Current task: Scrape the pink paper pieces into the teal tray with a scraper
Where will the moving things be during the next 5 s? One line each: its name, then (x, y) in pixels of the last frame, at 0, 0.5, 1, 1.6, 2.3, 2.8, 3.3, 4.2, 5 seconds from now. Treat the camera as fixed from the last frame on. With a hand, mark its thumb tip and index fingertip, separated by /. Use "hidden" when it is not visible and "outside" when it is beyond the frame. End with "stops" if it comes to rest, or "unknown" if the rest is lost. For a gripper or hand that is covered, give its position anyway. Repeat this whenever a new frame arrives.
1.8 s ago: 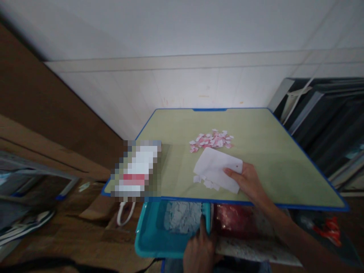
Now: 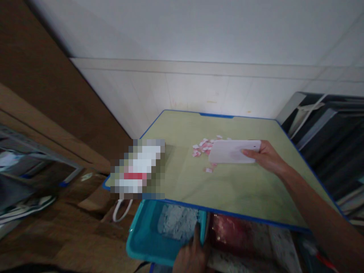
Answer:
white plastic scraper: (235, 152) (237, 158) (238, 166) (238, 164) (236, 174) (234, 174) (208, 182) (239, 160) (240, 153)
small pale paper piece: hidden hidden hidden (213, 177) (217, 192) (216, 195) (184, 199) hidden hidden
right hand: (241, 153)/(239, 153) (241, 159)/(240, 158) (244, 166)/(244, 165) (244, 163)/(243, 161) (243, 173)/(241, 173) (240, 173)/(237, 174) (214, 184)/(216, 187) (244, 159)/(241, 157) (245, 154)/(244, 154)

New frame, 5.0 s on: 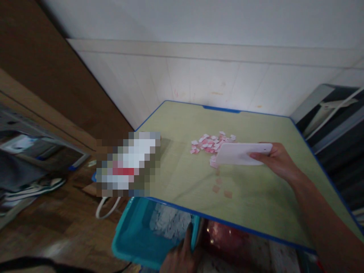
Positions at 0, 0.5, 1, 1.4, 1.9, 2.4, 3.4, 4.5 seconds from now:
white plastic scraper: (243, 154) (243, 162) (242, 161) (249, 152) (250, 159) (247, 164) (257, 155) (264, 152)
left hand: (189, 257)/(200, 249) (188, 259)/(199, 253) (192, 261)/(198, 254) (190, 264)/(198, 254) (189, 263)/(199, 250) (190, 262)/(200, 248) (192, 265)/(199, 252) (187, 263)/(199, 249)
right hand: (250, 156)/(248, 155) (249, 162)/(248, 160) (248, 162)/(246, 160) (255, 155)/(253, 154) (255, 160)/(253, 157) (253, 163)/(253, 160) (263, 157)/(262, 156) (270, 153)/(268, 152)

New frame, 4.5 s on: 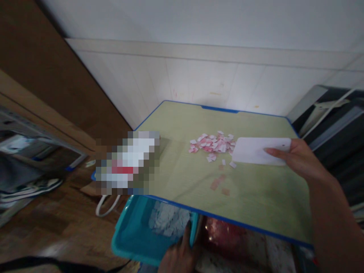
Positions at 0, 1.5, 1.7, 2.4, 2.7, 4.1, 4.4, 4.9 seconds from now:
white plastic scraper: (260, 151) (265, 150) (256, 149) (228, 167) (230, 186) (259, 177) (225, 191) (219, 181)
small pale paper piece: (233, 165) (238, 161) (238, 161) (238, 161) (238, 161) (232, 163) (205, 174) (168, 195)
left hand: (185, 259)/(197, 246) (189, 265)/(197, 250) (188, 264)/(199, 246) (193, 267)/(200, 242) outside/(200, 242) outside/(201, 240) outside/(201, 241) (195, 260)/(203, 241)
right hand: (266, 151)/(264, 150) (270, 150)/(269, 147) (261, 149)/(257, 144) (235, 169)/(231, 165) (238, 187)/(233, 182) (262, 187)/(259, 180) (231, 202)/(221, 191) (225, 188)/(219, 184)

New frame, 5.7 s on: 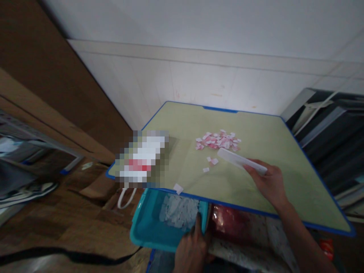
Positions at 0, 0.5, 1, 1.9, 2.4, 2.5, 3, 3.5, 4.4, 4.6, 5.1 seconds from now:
white plastic scraper: (241, 162) (246, 172) (247, 173) (242, 177) (251, 185) (253, 186) (253, 190) (254, 188) (228, 211) (226, 212) (234, 200)
right hand: (248, 166)/(244, 164) (249, 175)/(246, 174) (254, 177)/(251, 176) (249, 178)/(248, 176) (257, 187)/(256, 185) (258, 189)/(258, 186) (258, 194)/(258, 193) (259, 194)/(256, 192) (238, 215)/(223, 206) (238, 220)/(222, 211) (243, 205)/(231, 200)

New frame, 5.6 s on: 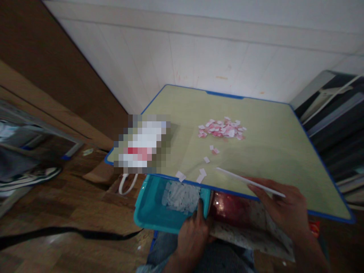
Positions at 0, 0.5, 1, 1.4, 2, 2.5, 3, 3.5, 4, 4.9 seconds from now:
white plastic scraper: (250, 182) (244, 187) (245, 189) (241, 187) (230, 188) (215, 183) (215, 175) (254, 173) (237, 165) (249, 177)
small pale paper piece: (206, 159) (206, 159) (206, 159) (206, 159) (206, 159) (206, 159) (206, 159) (206, 159) (206, 159) (216, 165)
right hand: (254, 186)/(246, 184) (249, 190)/(242, 190) (252, 193)/(247, 193) (247, 193)/(242, 194) (235, 194)/(229, 193) (220, 188)/(212, 185) (221, 183)/(216, 179) (257, 180)/(258, 178) (241, 169)/(240, 169) (252, 181)/(248, 180)

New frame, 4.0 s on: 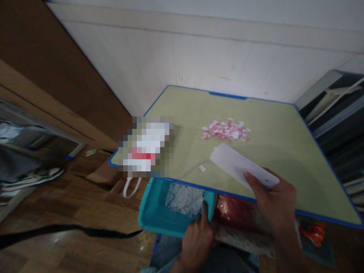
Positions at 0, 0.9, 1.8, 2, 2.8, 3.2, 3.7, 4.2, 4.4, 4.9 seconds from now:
white plastic scraper: (242, 168) (255, 180) (253, 188) (234, 187) (261, 174) (246, 159) (253, 150) (247, 144) (238, 141) (238, 144)
small pale paper piece: (202, 168) (220, 168) hidden hidden hidden hidden hidden hidden hidden hidden
left hand: (216, 240)/(214, 224) (216, 242)/(214, 221) (217, 244)/(215, 219) (216, 242)/(215, 220) (215, 243)/(215, 222) (214, 243)/(216, 215) (216, 245)/(216, 216) (216, 246)/(215, 218) stops
right hand: (248, 172)/(246, 172) (259, 185)/(254, 184) (256, 194)/(251, 193) (240, 193)/(233, 189) (266, 180)/(265, 178) (254, 164)/(247, 162) (259, 153)/(255, 152) (253, 146)/(248, 145) (244, 143)/(239, 142) (242, 145)/(236, 144)

